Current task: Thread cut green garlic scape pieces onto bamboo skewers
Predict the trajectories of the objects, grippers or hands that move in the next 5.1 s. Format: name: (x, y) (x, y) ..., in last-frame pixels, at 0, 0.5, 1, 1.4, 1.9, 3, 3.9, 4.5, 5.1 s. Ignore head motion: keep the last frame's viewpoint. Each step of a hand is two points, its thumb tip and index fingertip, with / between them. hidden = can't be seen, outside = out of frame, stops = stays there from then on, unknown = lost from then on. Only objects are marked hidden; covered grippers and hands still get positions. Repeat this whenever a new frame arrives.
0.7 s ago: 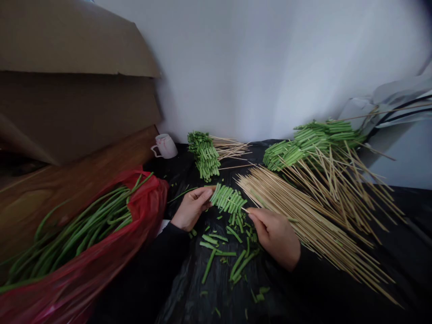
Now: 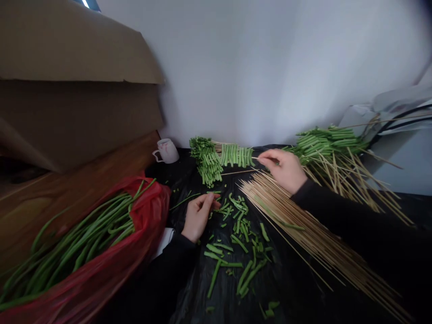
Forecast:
bamboo skewer loaded with scape pieces: (238, 156) (211, 151) stops
long garlic scape: (277, 217) (277, 217) (277, 217) (277, 217) (279, 214) (254, 214) (250, 217) stops
left hand: (215, 194)/(220, 198) (214, 198)/(220, 200) (214, 197)/(220, 200) (217, 199)/(221, 201) (220, 200)/(222, 202) (232, 215)/(232, 201) (237, 222)/(240, 216) stops
right hand: (260, 160)/(257, 161) (229, 149)/(226, 151) (228, 152)/(225, 153) (255, 160)/(252, 162) (277, 198)/(279, 204) (260, 213)/(260, 219) (249, 222)/(250, 224) (253, 219)/(247, 224) (251, 219)/(244, 220)

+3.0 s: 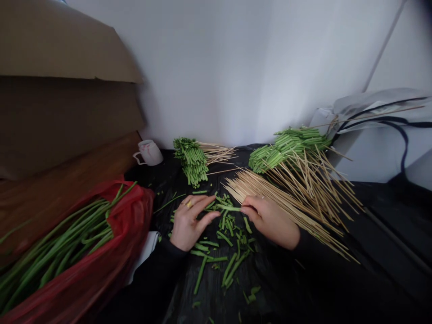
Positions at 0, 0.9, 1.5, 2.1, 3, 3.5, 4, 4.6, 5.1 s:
long garlic scape: (238, 210) (234, 213) (232, 213) (232, 213) (228, 217) (227, 215) (235, 226) (240, 247) hidden
short pale scape piece: hidden hidden hidden hidden hidden hidden (222, 208) (205, 197) (209, 198)
left hand: (216, 212)/(216, 199) (222, 219)/(224, 213) (220, 216)/(223, 209) (220, 217)/(226, 210) (222, 219)/(225, 218) (222, 216)/(225, 213) (219, 212)/(222, 210) (208, 199)/(210, 198) (211, 202)/(210, 200)
right hand: (243, 208)/(243, 214) (232, 217)/(234, 219) (236, 215)/(231, 219) (234, 214)/(227, 216) (229, 218)/(230, 220) (231, 210)/(230, 220) (226, 207)/(224, 218) (222, 231)/(222, 242) outside

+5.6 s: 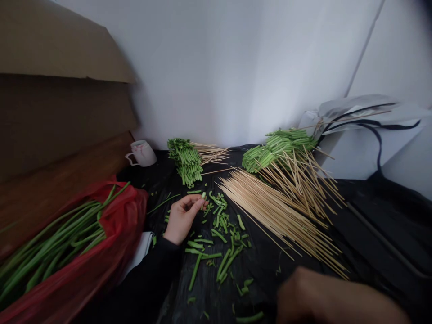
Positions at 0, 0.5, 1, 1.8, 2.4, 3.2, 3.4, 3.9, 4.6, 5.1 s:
thin bamboo skewer: (252, 217) (251, 217) (252, 214) (237, 222) (227, 203) (226, 205) (226, 205) (226, 208) stops

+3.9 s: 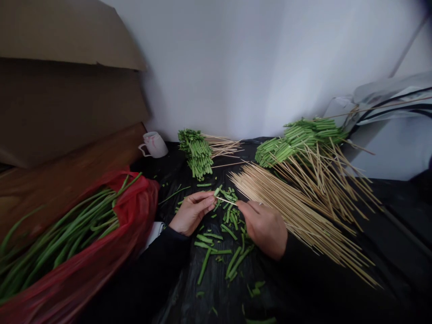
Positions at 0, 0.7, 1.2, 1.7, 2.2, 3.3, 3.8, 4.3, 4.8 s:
thin bamboo skewer: (238, 205) (239, 206) (239, 206) (251, 196) (249, 198) (242, 204) (242, 204) (241, 206) (239, 208)
short pale scape piece: (217, 192) (218, 192) (219, 192) (219, 195) (225, 218) stops
right hand: (246, 209)/(236, 204) (246, 210)/(236, 207) (247, 210)/(237, 206) (254, 199)/(248, 197) (252, 201)/(246, 199) (247, 208)/(239, 204) (247, 209)/(238, 205) (248, 210)/(238, 207) (246, 212)/(237, 210)

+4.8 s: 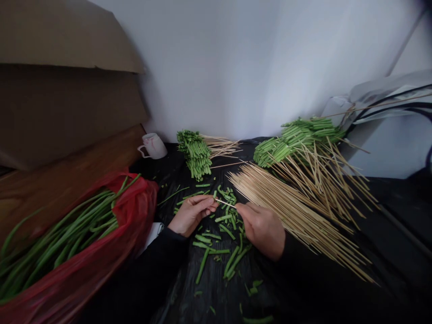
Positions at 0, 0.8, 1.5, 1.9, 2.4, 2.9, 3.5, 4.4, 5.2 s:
thin bamboo skewer: (237, 208) (232, 208) (244, 195) (245, 195) (243, 196) (240, 201) (238, 205) stops
slim green scape piece: (215, 196) (226, 204) (235, 193) (236, 193) (235, 194) (234, 198) (230, 203) stops
long green scape piece: (202, 265) (202, 265) (202, 265) (202, 268) (206, 217) (211, 196) (213, 196) (213, 195) (216, 193)
left hand: (216, 200)/(217, 199) (225, 206)/(226, 208) (225, 220)/(225, 220) (216, 252)/(206, 260) (208, 223)/(206, 227) (213, 196)/(214, 191) (214, 197)/(212, 191) (214, 197)/(214, 191) (217, 198)/(216, 194)
right hand: (244, 211)/(234, 210) (237, 211)/(229, 212) (250, 199)/(242, 199) (251, 199)/(243, 200) (249, 201)/(241, 200) (247, 205)/(239, 202) (243, 209)/(235, 205) stops

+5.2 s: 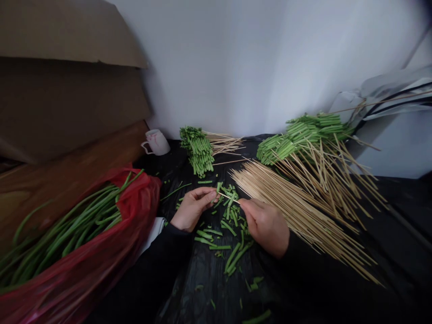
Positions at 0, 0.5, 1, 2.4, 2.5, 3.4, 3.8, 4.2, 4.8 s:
long green scape piece: (218, 190) (220, 191) (229, 202) (232, 201) (232, 201) (232, 202) (232, 203) stops
cut green scape piece: (213, 231) (213, 231) (213, 231) (213, 193) (212, 192) (216, 192) (219, 190) (220, 192) (226, 203)
left hand: (219, 194)/(218, 190) (220, 197)/(219, 195) (230, 208)/(230, 205) (214, 194)/(214, 188) (213, 194)/(214, 187) (216, 196)/(217, 190) (218, 196)/(218, 192) (219, 199)/(218, 197) (224, 203)/(223, 202)

